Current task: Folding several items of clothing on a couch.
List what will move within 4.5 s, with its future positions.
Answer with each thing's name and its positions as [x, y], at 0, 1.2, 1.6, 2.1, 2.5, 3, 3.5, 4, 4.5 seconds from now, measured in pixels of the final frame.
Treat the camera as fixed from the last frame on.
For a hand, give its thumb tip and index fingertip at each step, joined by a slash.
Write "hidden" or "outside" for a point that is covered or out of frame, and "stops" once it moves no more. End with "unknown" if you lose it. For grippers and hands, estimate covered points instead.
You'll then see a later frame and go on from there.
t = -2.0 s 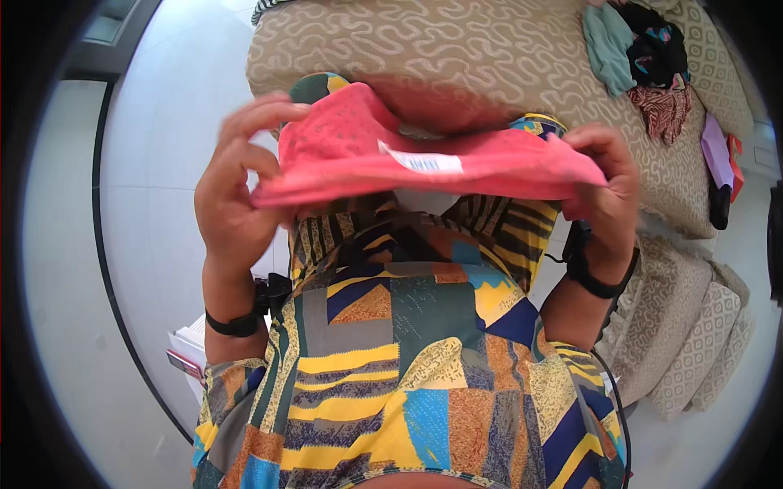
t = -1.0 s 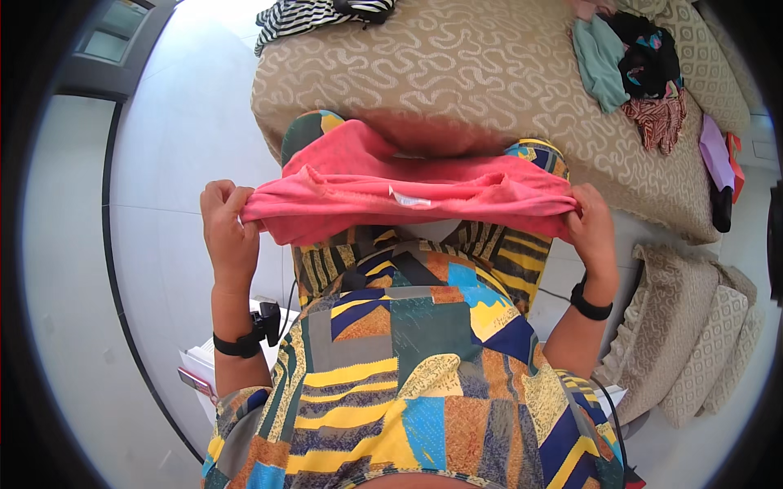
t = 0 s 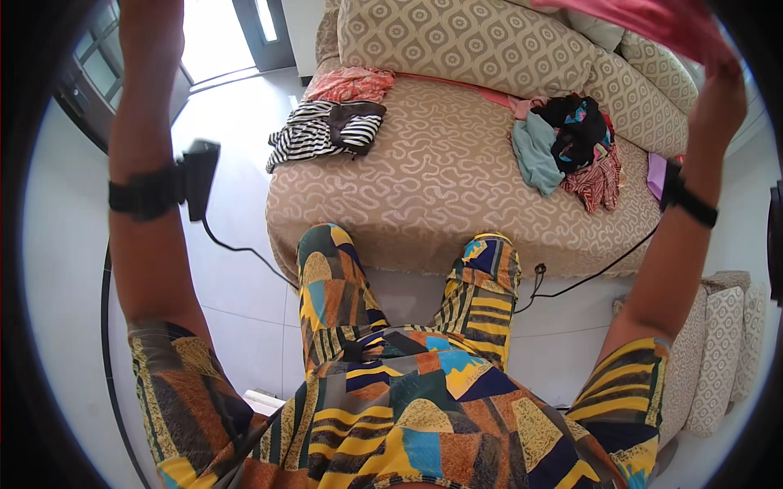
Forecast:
pink long-sleeved top: [648, 22] [414, 240] [415, 239] [413, 246] [413, 246] [412, 249] [411, 250] [413, 256] [413, 257]
left hand: outside [290, 330]/[292, 320] [278, 298]/[291, 292] [244, 271]/[238, 265] [242, 288]/[242, 284] [246, 278]/[256, 273] [237, 278]/[243, 272] [316, 256]/[313, 235] [358, 262]/[358, 250]
right hand: [702, 63]/[703, 53] [527, 330]/[526, 328] [534, 304]/[517, 301] [555, 280]/[540, 273] [581, 291]/[573, 285] [551, 293]/[539, 284] [601, 269]/[596, 256] [460, 325]/[466, 318] [497, 270]/[500, 260]

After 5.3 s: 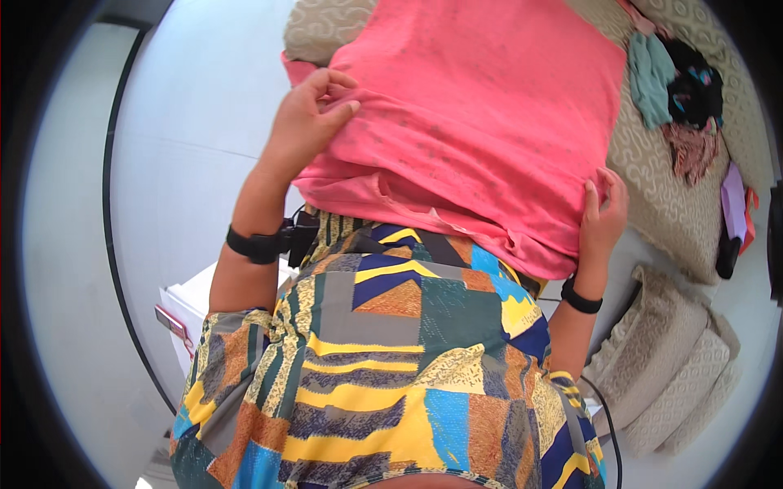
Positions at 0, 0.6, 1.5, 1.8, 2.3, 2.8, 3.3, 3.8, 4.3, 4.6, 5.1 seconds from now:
pink long-sleeved top: [471, 122] [463, 108] [463, 112] [475, 122] [476, 124] [480, 126] [479, 125] [476, 104] [488, 95] [486, 114] [518, 75]
left hand: [358, 101]/[358, 88] [318, 106]/[331, 115] [335, 114]/[336, 99] [402, 199]/[424, 185] [399, 200]/[417, 181] [384, 191]/[387, 181] [364, 192]/[359, 184] [330, 152]/[303, 116] [329, 165]/[328, 154] [296, 173]/[320, 148] [299, 50]/[337, 40]
right hand: [592, 183]/[600, 173] [534, 166]/[537, 146] [541, 162]/[544, 147] [603, 169]/[598, 147] [528, 172]/[535, 142] [601, 206]/[610, 201] [598, 230]/[611, 219] [542, 260]/[568, 222] [555, 246]/[554, 221] [570, 270]/[569, 248] [625, 185]/[637, 174]

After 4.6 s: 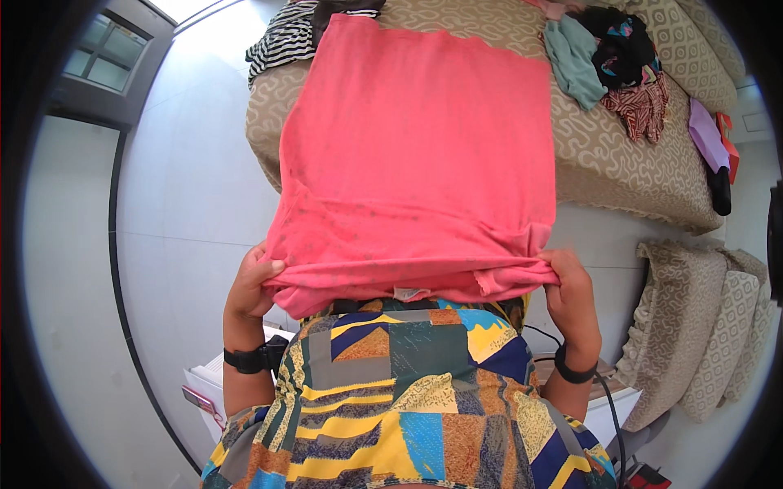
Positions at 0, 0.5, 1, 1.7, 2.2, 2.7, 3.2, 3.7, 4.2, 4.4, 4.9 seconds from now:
pink long-sleeved top: [422, 165] [432, 125] [431, 84] [430, 80] [436, 77] [397, 62] [398, 67] [391, 78] [387, 101] [391, 120] [383, 57]
left hand: [279, 259]/[296, 233] [254, 156]/[282, 139] [270, 48]/[291, 43] [331, 105]/[307, 96] [332, 98]/[332, 86] [335, 96]/[333, 78] [357, 103]/[339, 85] [338, 112]/[344, 89] [319, 136]/[335, 118] [319, 157]/[333, 143] [274, 70]/[312, 48]
right hand: [551, 277]/[542, 258] [572, 179]/[579, 163] [547, 37]/[559, 35] [529, 120]/[554, 108] [565, 121]/[561, 114] [377, 71]/[381, 55] [413, 111]/[422, 87] [439, 123]/[450, 119] [444, 119]/[427, 118] [450, 138]/[436, 137] [488, 48]/[458, 44]

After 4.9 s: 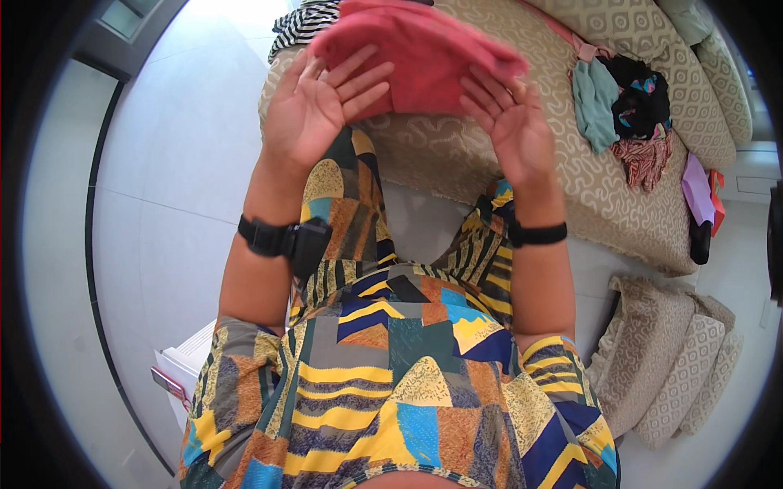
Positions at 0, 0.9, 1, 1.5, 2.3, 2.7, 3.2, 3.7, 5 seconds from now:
pink long-sleeved top: [416, 59] [419, 73] [425, 86] [465, 71] outside stops
black garment with colorful zigzag print: [640, 101] [640, 101] [640, 101] [640, 101] [640, 101] [640, 101] [640, 101] [645, 108] [540, 144]
left hand: [320, 50]/[359, 38] [366, 99]/[373, 85] [361, 95]/[368, 84] [341, 89]/[353, 77] [347, 98]/[358, 91] [341, 98]/[351, 91] [343, 97]/[352, 91] [349, 99]/[360, 94] [424, 172]/[435, 162]
right hand: [523, 80]/[494, 68] [430, 106]/[415, 76] [440, 121]/[424, 91] [502, 43]/[483, 40] [534, 80]/[539, 76] [587, 156]/[604, 146] [586, 138]/[606, 127] [600, 114]/[611, 101] [396, 227]/[391, 224]

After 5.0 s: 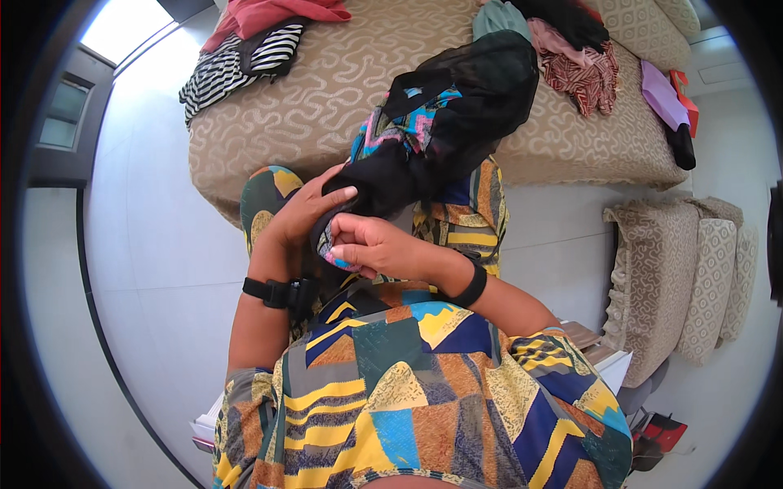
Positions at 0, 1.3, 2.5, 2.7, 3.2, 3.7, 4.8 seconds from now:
black garment with colorful zigzag print: [434, 122] [363, 146] [390, 152] [378, 161] [364, 148] [343, 165] [333, 179]
left hand: [349, 187]/[361, 171] [258, 147]/[293, 132] [300, 157]/[277, 124] [279, 152]/[261, 120] [345, 196]/[338, 137] [325, 194]/[320, 167] [350, 223]/[351, 199]
right hand: [333, 252]/[330, 249] [475, 130]/[471, 118] [531, 140]/[550, 122] [502, 175]/[513, 146] [431, 160]/[430, 155] [359, 221]/[361, 181] [370, 208]/[376, 188]

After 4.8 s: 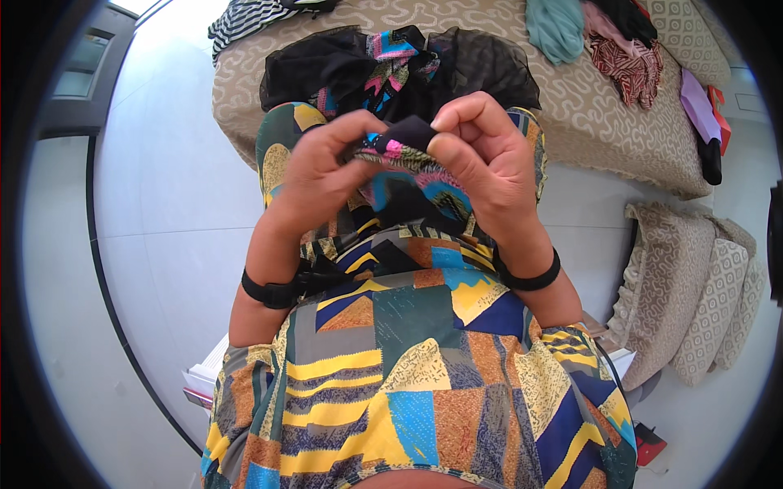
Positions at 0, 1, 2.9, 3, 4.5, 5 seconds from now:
black garment with colorful zigzag print: [398, 98] [289, 139] [404, 52] [404, 53] outside [437, 11]
left hand: [390, 169]/[394, 141] [81, 196]/[94, 148] [281, 130]/[291, 109] [286, 131]/[299, 106] unknown
right hand: [428, 147]/[436, 127] [436, 139]/[430, 122] [554, 142]/[541, 132] [553, 141]/[542, 131] unknown

